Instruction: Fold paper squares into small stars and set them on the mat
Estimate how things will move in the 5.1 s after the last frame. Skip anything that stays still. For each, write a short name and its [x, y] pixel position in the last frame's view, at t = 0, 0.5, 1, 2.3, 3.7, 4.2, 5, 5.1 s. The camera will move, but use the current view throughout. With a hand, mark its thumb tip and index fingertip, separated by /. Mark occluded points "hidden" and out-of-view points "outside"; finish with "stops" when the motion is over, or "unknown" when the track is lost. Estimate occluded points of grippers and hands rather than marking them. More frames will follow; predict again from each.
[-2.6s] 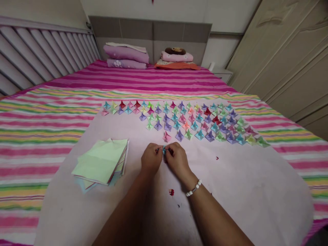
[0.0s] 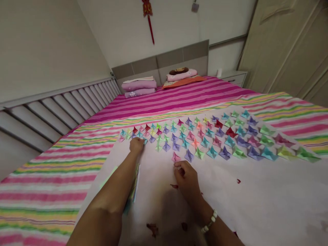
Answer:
light green paper sheet: hidden hidden [123, 185] [118, 186] outside outside outside outside
left hand: [144, 139]/[141, 139] [145, 137]/[143, 140] [121, 175]/[122, 174] [122, 201]/[118, 186] outside/[149, 233] outside outside outside
right hand: [177, 168]/[174, 167] [177, 168]/[174, 167] [176, 171]/[173, 169] [178, 233]/[175, 233] outside outside outside unknown

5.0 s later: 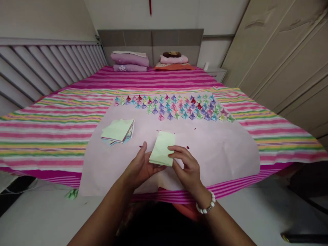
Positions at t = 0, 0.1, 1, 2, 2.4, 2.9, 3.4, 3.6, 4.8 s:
light green paper sheet: [163, 148] [160, 152] [164, 161] [156, 147] [158, 144] [166, 147] [167, 149] [168, 152] [163, 159]
left hand: [148, 141]/[165, 148] [154, 145]/[165, 149] [150, 145]/[163, 147] [157, 150]/[161, 147] [164, 156]/[166, 149] [164, 156]/[157, 148] [164, 155]/[160, 143] [163, 154]/[162, 151] [161, 152]/[163, 160]
right hand: [173, 159]/[168, 158] [171, 163]/[165, 164] [176, 149]/[176, 143] [169, 162]/[166, 160] [166, 157]/[167, 161] [167, 154]/[171, 155] [169, 152]/[169, 148] [166, 153]/[169, 147] [170, 149]/[167, 148]

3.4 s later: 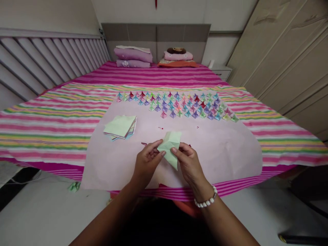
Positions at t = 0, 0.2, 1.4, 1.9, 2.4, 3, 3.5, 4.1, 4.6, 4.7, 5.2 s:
light green paper sheet: [170, 146] [170, 149] [166, 156] [168, 153] [167, 154] [165, 159] [166, 150] [168, 146] stops
left hand: [166, 152]/[163, 140] [165, 151]/[165, 148] [163, 149]/[165, 157] [164, 150]/[164, 154] [170, 153]/[169, 146] [163, 154]/[162, 143] [163, 150]/[166, 149] [166, 154]/[167, 149] [167, 154]/[162, 139] [168, 156]/[164, 143] [165, 152]/[167, 149]
right hand: [172, 149]/[172, 145] [169, 150]/[172, 144] [173, 147]/[170, 145] [168, 152]/[169, 147] [168, 153]/[165, 149] [170, 153]/[163, 150] [175, 146]/[172, 146] [170, 150]/[172, 151] [168, 154]/[169, 152] [167, 154]/[168, 152] [167, 154]/[168, 157]

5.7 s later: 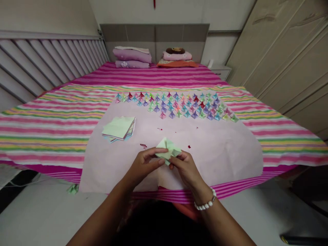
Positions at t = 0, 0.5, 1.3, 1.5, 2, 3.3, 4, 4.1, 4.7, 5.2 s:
light green paper sheet: [167, 150] [166, 150] [166, 148] [167, 148] [165, 150] [166, 155] stops
left hand: [165, 160]/[167, 151] [164, 155]/[168, 148] [165, 158]/[170, 152] [162, 153]/[167, 149] [165, 156]/[166, 148] [166, 156]/[169, 155] [167, 156]/[168, 158] [167, 157]/[167, 157] [168, 157]/[168, 152] [161, 150]/[165, 151]
right hand: [166, 156]/[167, 158] [171, 150]/[169, 161] [166, 158]/[166, 156] [166, 156]/[168, 158] [164, 159]/[166, 158] [168, 154]/[170, 155] [170, 155]/[171, 152] [169, 156]/[170, 156] [169, 153]/[172, 155] [172, 150]/[171, 157]

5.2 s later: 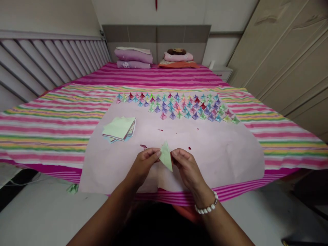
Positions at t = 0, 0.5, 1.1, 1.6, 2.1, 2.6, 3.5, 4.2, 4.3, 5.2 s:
left hand: [161, 151]/[165, 152] [163, 152]/[164, 155] [165, 152]/[165, 147] [165, 154]/[158, 142] [163, 154]/[164, 150] [163, 160]/[171, 156] [169, 155]/[167, 149] [162, 146]/[165, 143] [163, 149]/[164, 141] [162, 151]/[162, 147]
right hand: [172, 151]/[171, 158] [171, 153]/[171, 159] [168, 154]/[168, 154] [169, 153]/[169, 153] [172, 154]/[168, 152] [173, 151]/[173, 150] [166, 158]/[169, 159] [165, 158]/[168, 162] [166, 157]/[168, 161] [166, 158]/[171, 163]

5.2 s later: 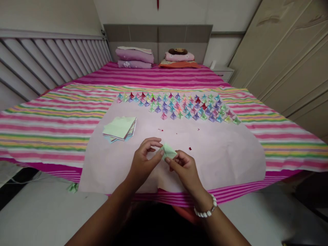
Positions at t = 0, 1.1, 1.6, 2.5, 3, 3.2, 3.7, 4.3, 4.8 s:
light green paper sheet: [169, 152] [166, 150] [169, 139] [167, 138] [166, 140] [166, 140] [169, 144] stops
left hand: [163, 152]/[162, 147] [165, 155]/[165, 153] [168, 148]/[169, 142] [170, 151]/[170, 149] [169, 151]/[170, 151] [169, 151]/[169, 152] [167, 150]/[169, 151] [166, 147]/[166, 147] [169, 147]/[171, 146]
right hand: [166, 159]/[172, 163] [173, 155]/[169, 153] [177, 146]/[172, 146] [172, 148]/[168, 145] [173, 148]/[168, 143] [173, 148]/[168, 143] [174, 147]/[170, 147] stops

